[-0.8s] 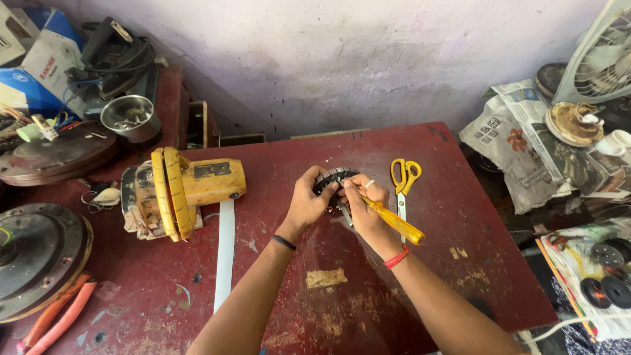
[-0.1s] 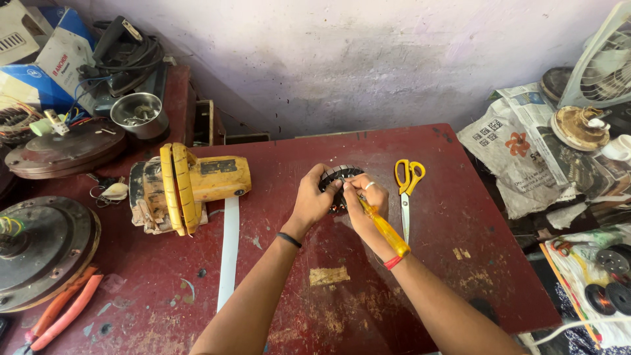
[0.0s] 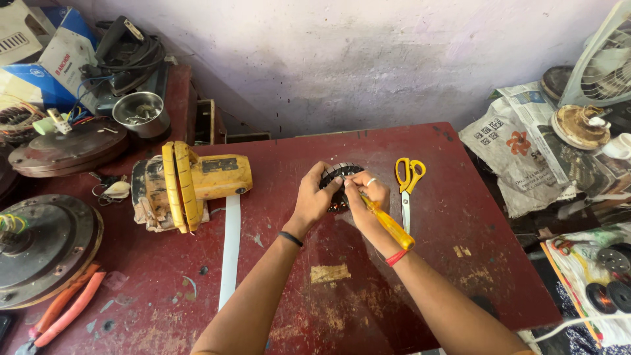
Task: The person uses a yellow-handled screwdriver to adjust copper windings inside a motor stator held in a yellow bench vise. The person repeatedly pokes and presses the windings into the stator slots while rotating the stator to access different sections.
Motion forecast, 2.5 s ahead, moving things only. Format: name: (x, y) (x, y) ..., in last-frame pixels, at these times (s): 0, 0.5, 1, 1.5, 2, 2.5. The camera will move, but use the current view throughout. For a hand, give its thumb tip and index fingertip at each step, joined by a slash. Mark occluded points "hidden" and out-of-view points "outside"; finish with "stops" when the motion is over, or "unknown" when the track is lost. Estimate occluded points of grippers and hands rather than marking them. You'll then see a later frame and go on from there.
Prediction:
yellow-handled screwdriver: (383, 217) (394, 211) (408, 202) (398, 185) (402, 176) (395, 205)
right hand: (348, 182)/(346, 182) (354, 180)/(353, 185) (361, 177)/(359, 185) (359, 175)/(359, 183) (361, 169)/(364, 179) (358, 179)/(360, 187)

